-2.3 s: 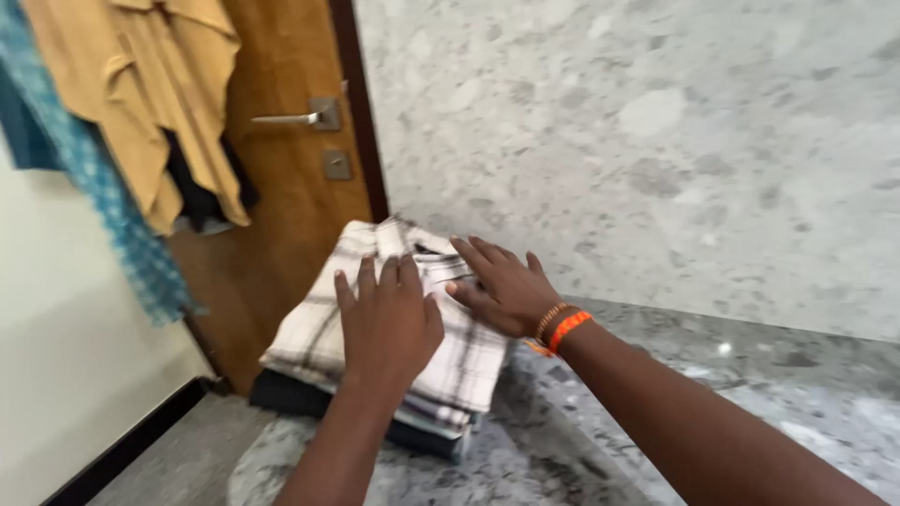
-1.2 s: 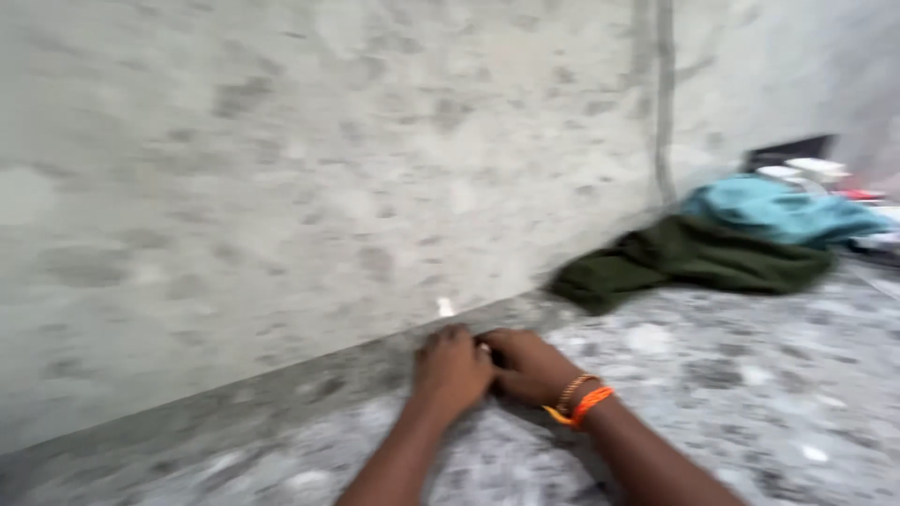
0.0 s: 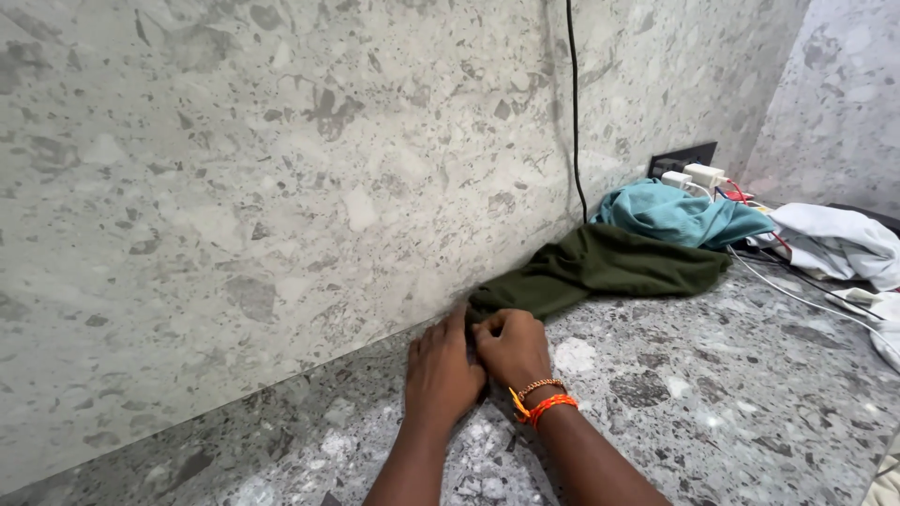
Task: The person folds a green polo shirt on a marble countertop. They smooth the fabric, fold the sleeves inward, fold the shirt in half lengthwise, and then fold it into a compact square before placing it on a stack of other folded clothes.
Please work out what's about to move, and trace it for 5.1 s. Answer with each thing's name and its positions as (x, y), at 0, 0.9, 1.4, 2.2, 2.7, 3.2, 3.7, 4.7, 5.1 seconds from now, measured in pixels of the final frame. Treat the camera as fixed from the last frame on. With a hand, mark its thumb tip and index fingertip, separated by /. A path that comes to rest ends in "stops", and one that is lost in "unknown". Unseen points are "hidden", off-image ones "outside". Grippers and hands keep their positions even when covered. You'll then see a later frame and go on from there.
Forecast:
dark green polo shirt: (605, 267) (453, 323) (250, 428) outside outside outside outside hidden outside
teal garment: (678, 215) (654, 246) (601, 292) hidden hidden hidden hidden hidden hidden
left hand: (470, 354)/(461, 308) (226, 372)/(246, 361) outside outside outside outside outside outside outside
right hand: (476, 328)/(486, 332) (484, 346)/(537, 283) (496, 322)/(548, 281) (469, 303)/(531, 294) (299, 458)/(331, 427) (307, 481)/(313, 414) (234, 475)/(255, 394) outside/(272, 454) (337, 370)/(378, 364)

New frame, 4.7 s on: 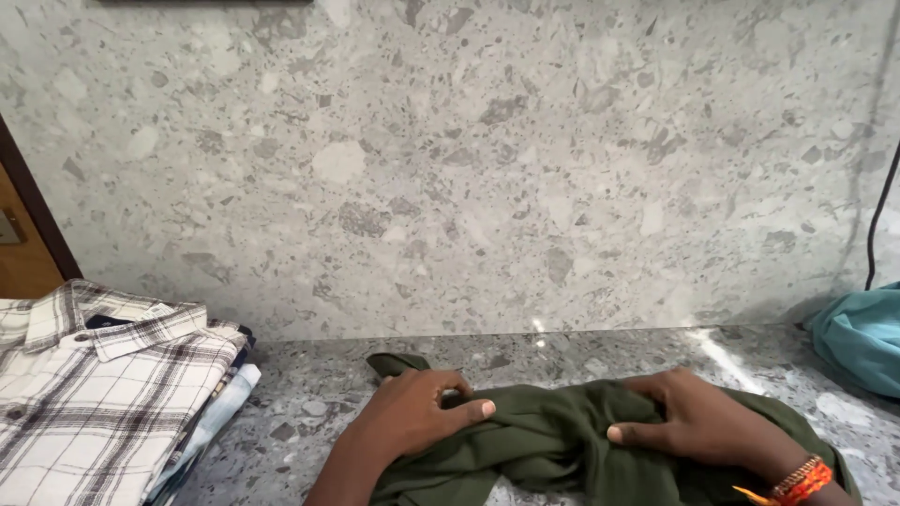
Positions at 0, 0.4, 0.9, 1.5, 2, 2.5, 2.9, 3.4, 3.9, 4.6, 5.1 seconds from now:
dark green polo shirt: (555, 443) (620, 430) (613, 427) (501, 388) (611, 405) (594, 398) (579, 434) (582, 436) (576, 447) (540, 470) (528, 439)
left hand: (485, 410)/(462, 407) (514, 449)/(490, 449) outside (418, 388)/(411, 379) (502, 399)/(511, 351) (409, 415)/(398, 431) (451, 461)/(465, 392) (397, 469)/(401, 503) (393, 486)/(380, 468) (362, 398)/(374, 393) (456, 472)/(428, 410)
right hand: (605, 414)/(613, 390) (666, 354)/(686, 364) (567, 304)/(538, 281) (584, 482)/(585, 443) (634, 445)/(624, 436) (745, 379)/(728, 361) (729, 499)/(708, 443) (786, 460)/(730, 419) (770, 474)/(733, 485) (623, 429)/(625, 423) (612, 467)/(615, 397)

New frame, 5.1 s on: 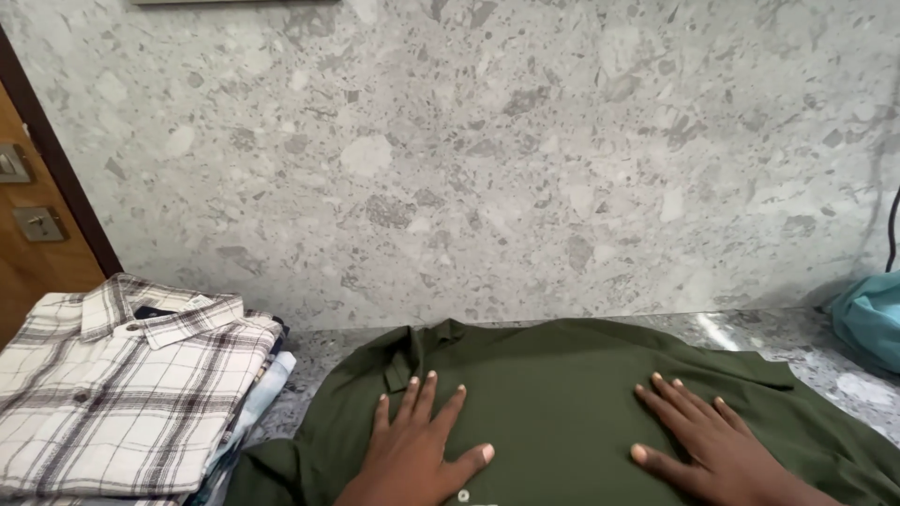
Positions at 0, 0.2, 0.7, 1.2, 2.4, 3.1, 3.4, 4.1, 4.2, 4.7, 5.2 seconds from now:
dark green polo shirt: (555, 422) (555, 428) (551, 416) (541, 414) (534, 420) (538, 424) (541, 417) (559, 405) (555, 401) (556, 407) (555, 439)
left hand: (486, 450)/(457, 394) (478, 482)/(453, 416) (424, 366)/(395, 328) (422, 362)/(407, 326) (450, 379)/(428, 359) (473, 442)/(456, 365) (475, 437)/(447, 404) (393, 416)/(409, 364) (387, 410)/(402, 339) (376, 448)/(383, 415) (385, 383)/(397, 388)
right hand: (640, 449)/(642, 382) (665, 482)/(657, 417) (677, 378)/(687, 338) (640, 379)/(638, 338) (612, 391)/(622, 371) (559, 411)/(558, 356) (589, 440)/(575, 406) (641, 433)/(640, 408) outside/(643, 425) (697, 447)/(706, 433) (673, 371)/(685, 367)

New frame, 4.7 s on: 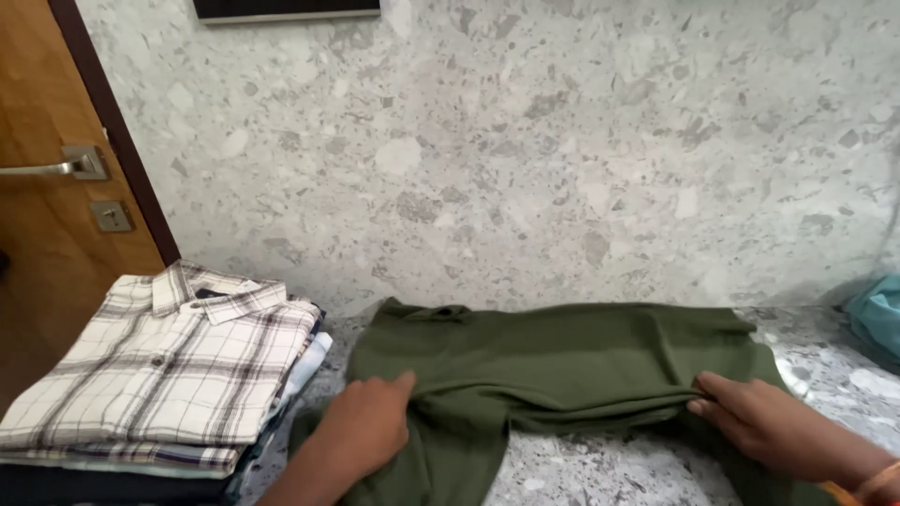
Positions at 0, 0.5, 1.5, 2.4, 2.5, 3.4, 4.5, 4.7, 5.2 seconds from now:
dark green polo shirt: (562, 379) (561, 407) (582, 456) (554, 410) (550, 407) (550, 399) stops
left hand: (396, 412)/(402, 385) (405, 350)/(415, 358) (430, 413)/(446, 399) (455, 376)/(423, 338) (455, 370)/(422, 333) (457, 363)/(423, 327) (431, 328)/(427, 322) (429, 350)/(424, 345) (458, 352)/(439, 315)
right hand: (696, 417)/(706, 406) (675, 348)/(688, 346) (787, 443)/(791, 428) (621, 375)/(623, 333) (638, 363)/(633, 324) (636, 343)/(664, 311) (640, 341)/(645, 342) (629, 306)/(634, 306) (606, 338)/(652, 311)

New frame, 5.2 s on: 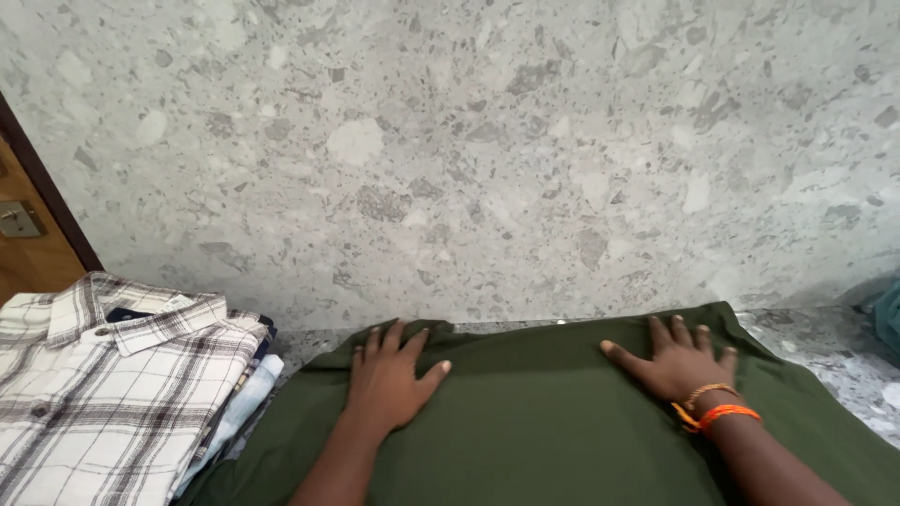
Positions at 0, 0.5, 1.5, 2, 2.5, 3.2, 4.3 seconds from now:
dark green polo shirt: (541, 419) (542, 421) (537, 428) (534, 421) (541, 412) (531, 402) (536, 414)
left hand: (444, 366)/(424, 323) (401, 332)/(388, 328) (387, 355)/(380, 340) (388, 364)/(365, 331) (441, 361)/(403, 333) (422, 339)/(405, 327) (391, 328)/(386, 314)
right hand: (608, 349)/(658, 317) (585, 372)/(582, 334) (666, 357)/(659, 341) (661, 350)/(668, 346) (675, 331)/(678, 327) (667, 312)/(679, 299) (709, 365)/(690, 341)

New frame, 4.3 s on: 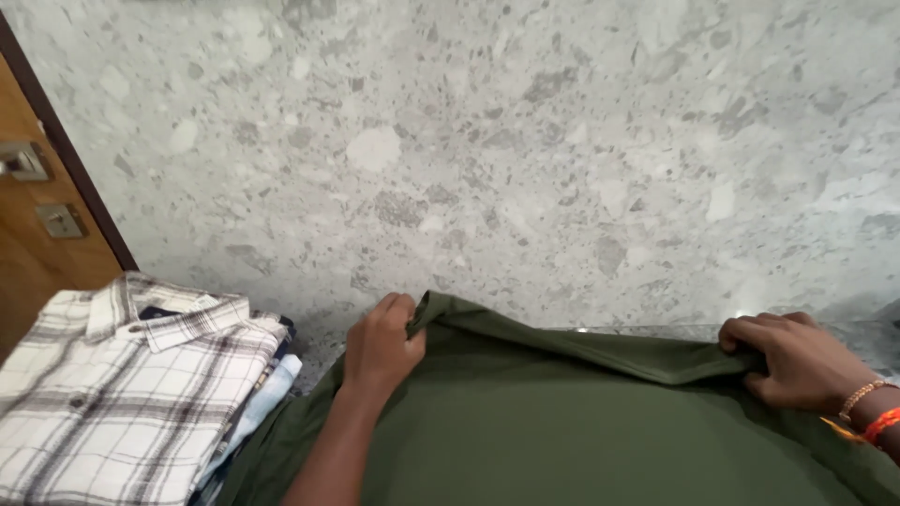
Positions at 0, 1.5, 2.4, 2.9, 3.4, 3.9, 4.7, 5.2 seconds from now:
dark green polo shirt: (562, 422) (582, 440) (597, 449) (598, 444) (591, 437) (594, 434) (585, 440) (587, 433)
left hand: (416, 327)/(410, 312) (454, 408)/(436, 358) (484, 421)/(476, 399) (489, 408)/(457, 419) (400, 361)/(363, 350) (399, 332)/(384, 336) (391, 349)/(379, 321) (405, 364)/(375, 332)
right hand: (754, 379)/(733, 352) (689, 399)/(704, 355) (776, 401)/(755, 378) (806, 389)/(795, 375) (784, 374)/(805, 366) (752, 386)/(791, 363) (684, 404)/(680, 372) (733, 373)/(735, 353)

